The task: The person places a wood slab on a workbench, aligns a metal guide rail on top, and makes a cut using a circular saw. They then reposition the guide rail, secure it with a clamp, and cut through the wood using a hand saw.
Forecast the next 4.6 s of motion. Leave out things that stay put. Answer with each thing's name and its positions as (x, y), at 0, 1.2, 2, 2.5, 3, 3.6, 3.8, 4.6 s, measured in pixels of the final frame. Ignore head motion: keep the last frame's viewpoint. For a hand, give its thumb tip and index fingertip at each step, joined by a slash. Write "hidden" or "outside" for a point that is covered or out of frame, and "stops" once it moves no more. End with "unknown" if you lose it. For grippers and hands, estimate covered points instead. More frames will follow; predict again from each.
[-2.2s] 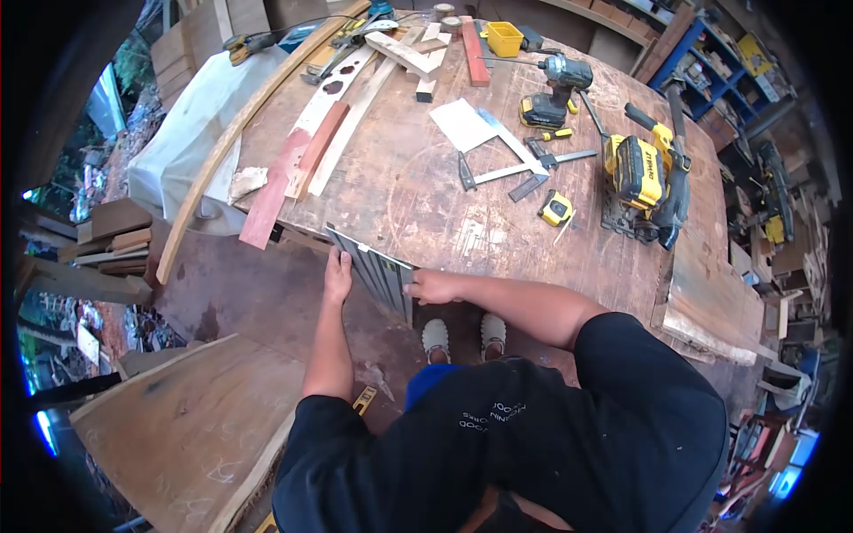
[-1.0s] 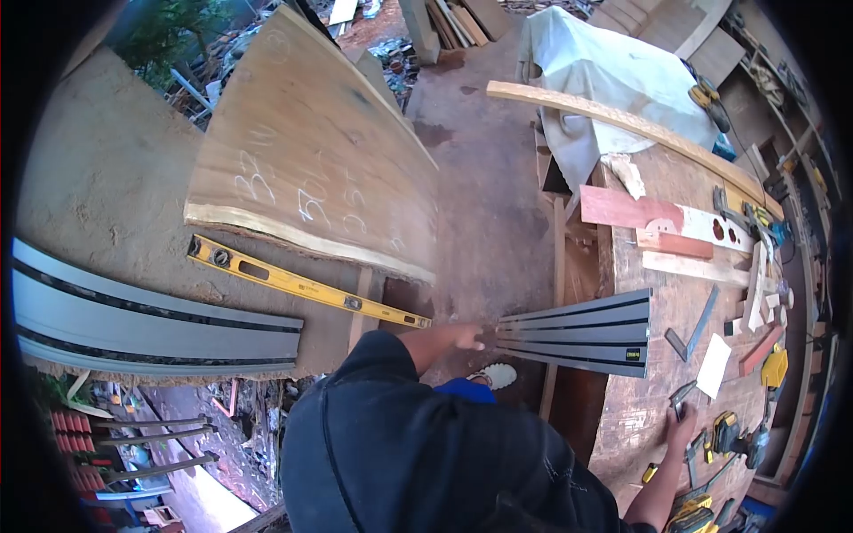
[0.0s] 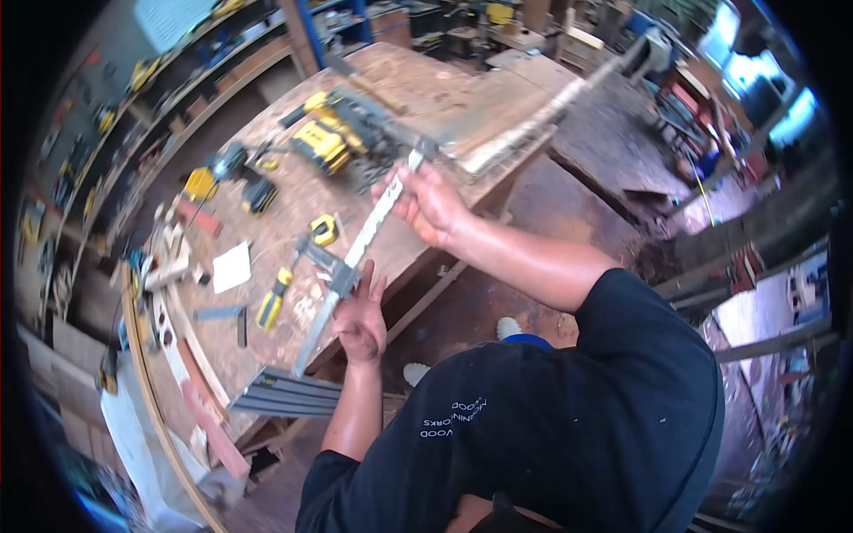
bar clamp with yellow handle: (344, 266) (607, 167) (568, 127) (560, 124) (541, 129) (539, 127) (539, 128) (543, 119)
left hand: (338, 331)/(319, 270) (589, 180)/(586, 170) (540, 161)/(539, 164) (541, 160)/(538, 161) (523, 170)/(517, 172) (533, 166)/(524, 161) stops
right hand: (402, 168)/(396, 167) (603, 164)/(603, 172) (560, 115)/(560, 121) (553, 111)/(552, 119) (532, 118)/(533, 126) (530, 120)/(529, 122) (534, 120)/(531, 115) (539, 92)/(527, 88)

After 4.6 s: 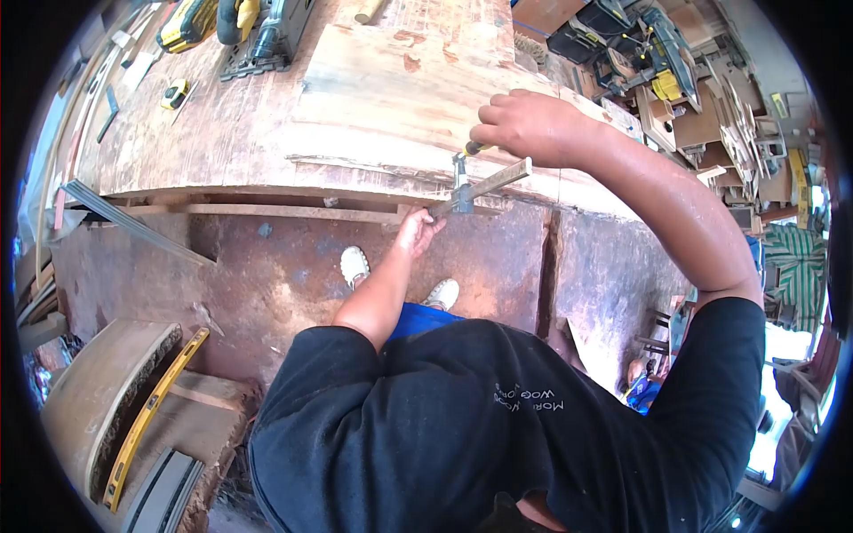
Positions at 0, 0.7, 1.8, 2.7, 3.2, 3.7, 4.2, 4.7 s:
bar clamp with yellow handle: (469, 192) (479, 192) (524, 194) (752, 205) (667, 63) (744, 219) (686, 254) (755, 229)
left hand: (430, 219)/(431, 204) (430, 217)/(434, 204) (430, 219)/(434, 214) (503, 153)/(491, 149) (499, 169)/(483, 163) (501, 160)/(492, 157) (506, 136)/(491, 145) (515, 144)/(499, 153)
right hand: (485, 153)/(481, 130) (482, 141)/(499, 128) (492, 137)/(499, 121) (485, 188)/(500, 179) (483, 189)/(499, 176) (491, 193)/(504, 185) (494, 194)/(506, 184) (491, 194)/(501, 172)

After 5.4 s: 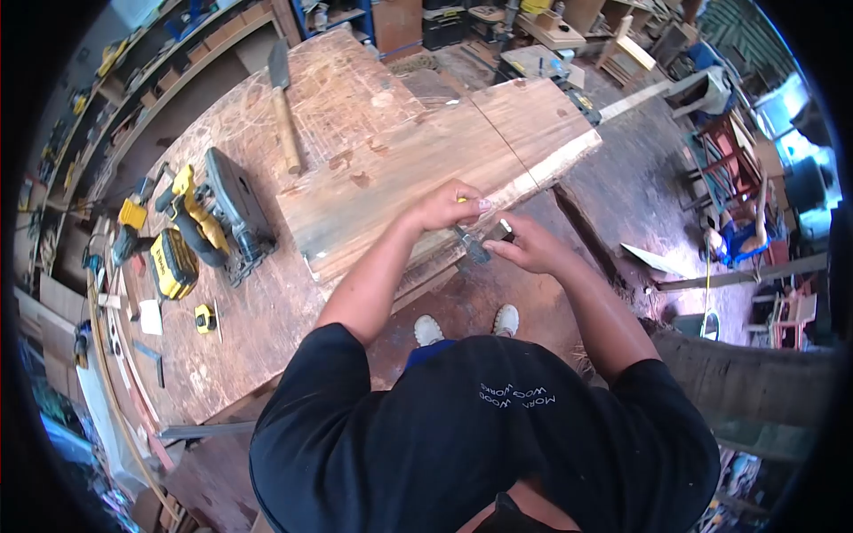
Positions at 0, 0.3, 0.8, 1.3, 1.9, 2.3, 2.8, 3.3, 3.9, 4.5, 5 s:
bar clamp with yellow handle: (475, 241) (481, 249) (617, 279) (724, 308) (492, 238) (476, 236) stops
left hand: (489, 207)/(472, 221) (454, 187)/(490, 185) outside (695, 452)/(732, 415) (478, 193)/(472, 201) (489, 209)/(476, 218) (442, 181)/(469, 186) (324, 151)/(370, 120) (371, 173)/(371, 144) (326, 140)/(320, 129) (303, 125)/(302, 129)
right hand: (487, 247)/(487, 223) (490, 247)/(488, 220) (513, 257)/(505, 240) (558, 252)/(537, 244) (503, 236)/(495, 214) (502, 241)/(495, 222) (516, 175)/(497, 171) (428, 123)/(421, 80) (539, 175)/(548, 162) (552, 217)/(564, 201) (597, 281)/(607, 268)

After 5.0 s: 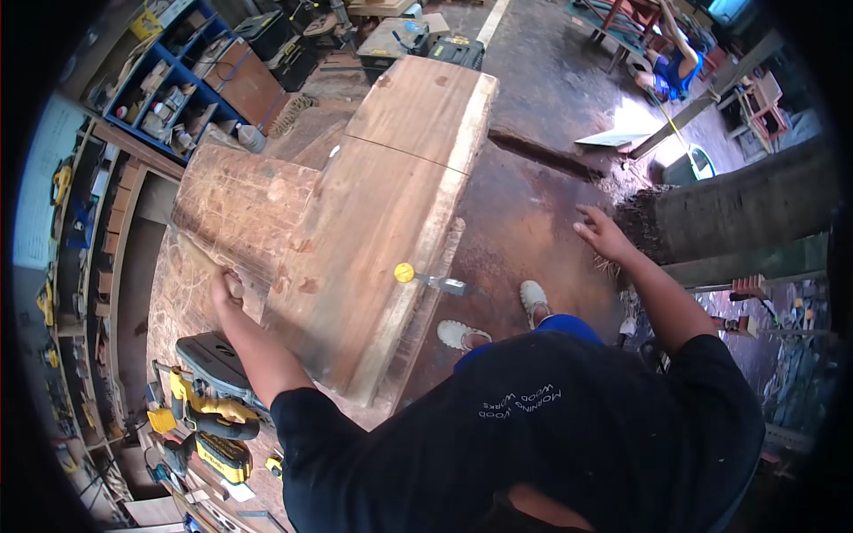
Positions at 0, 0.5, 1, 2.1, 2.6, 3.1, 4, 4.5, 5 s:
hand saw with long wooden handle: (200, 251) (272, 191) (537, 155) (512, 201) (513, 216) (491, 213) (515, 228) (531, 245) (590, 263)
left hand: (229, 265)/(232, 268) (500, 308)/(447, 257) (584, 223)/(552, 213) (548, 206)/(540, 208) (545, 215)/(538, 219) (526, 214)/(523, 220) (545, 227)/(540, 231) (558, 245)/(555, 251) (621, 269)/(612, 269)
right hand: (576, 228)/(579, 206) (524, 190)/(488, 189) (589, 213)/(580, 200) (576, 241)/(567, 216) (563, 252)/(554, 231) (545, 253)/(542, 235) (564, 260)/(558, 244) (572, 277)/(565, 260) (624, 293)/(622, 282)

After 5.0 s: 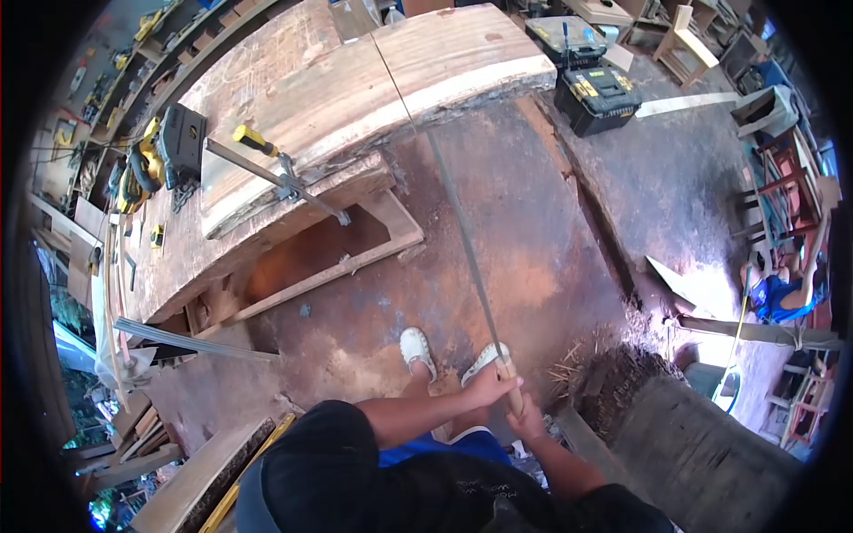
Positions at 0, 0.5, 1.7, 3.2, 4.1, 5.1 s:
hand saw with long wooden handle: (496, 340) (481, 268) (424, 151) (454, 214) (423, 153) (458, 245)
left hand: (520, 381)/(514, 372) (502, 297)/(497, 292) (461, 192)/(459, 196) (486, 262)/(483, 260) (456, 198)/(451, 203) (482, 265)/(476, 269)
right hand: (508, 408)/(520, 397) (490, 350)/(504, 336) (457, 250)/(469, 223) (481, 314)/(491, 294) (444, 234)/(455, 221) (471, 313)/(480, 301)

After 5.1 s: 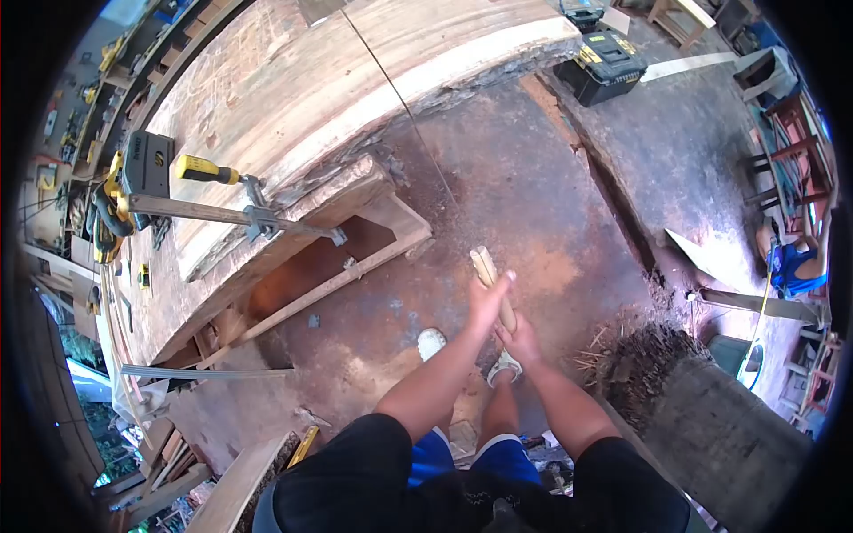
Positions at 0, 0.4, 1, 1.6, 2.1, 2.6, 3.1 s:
hand saw with long wooden handle: (476, 251) (540, 366) (462, 211) (415, 125) (426, 161) (513, 279) (639, 285)
left hand: (507, 274)/(502, 280) (551, 389)/(540, 384) (507, 247)/(498, 251) (477, 174)/(460, 175) (468, 208)/(467, 219) (535, 318)/(533, 322) (610, 363)/(610, 338)
right hand: (498, 326)/(505, 309) (540, 434)/(545, 432) (492, 324)/(507, 313) (459, 243)/(475, 233) (457, 249)/(465, 243) (523, 348)/(524, 346) (587, 369)/(590, 371)

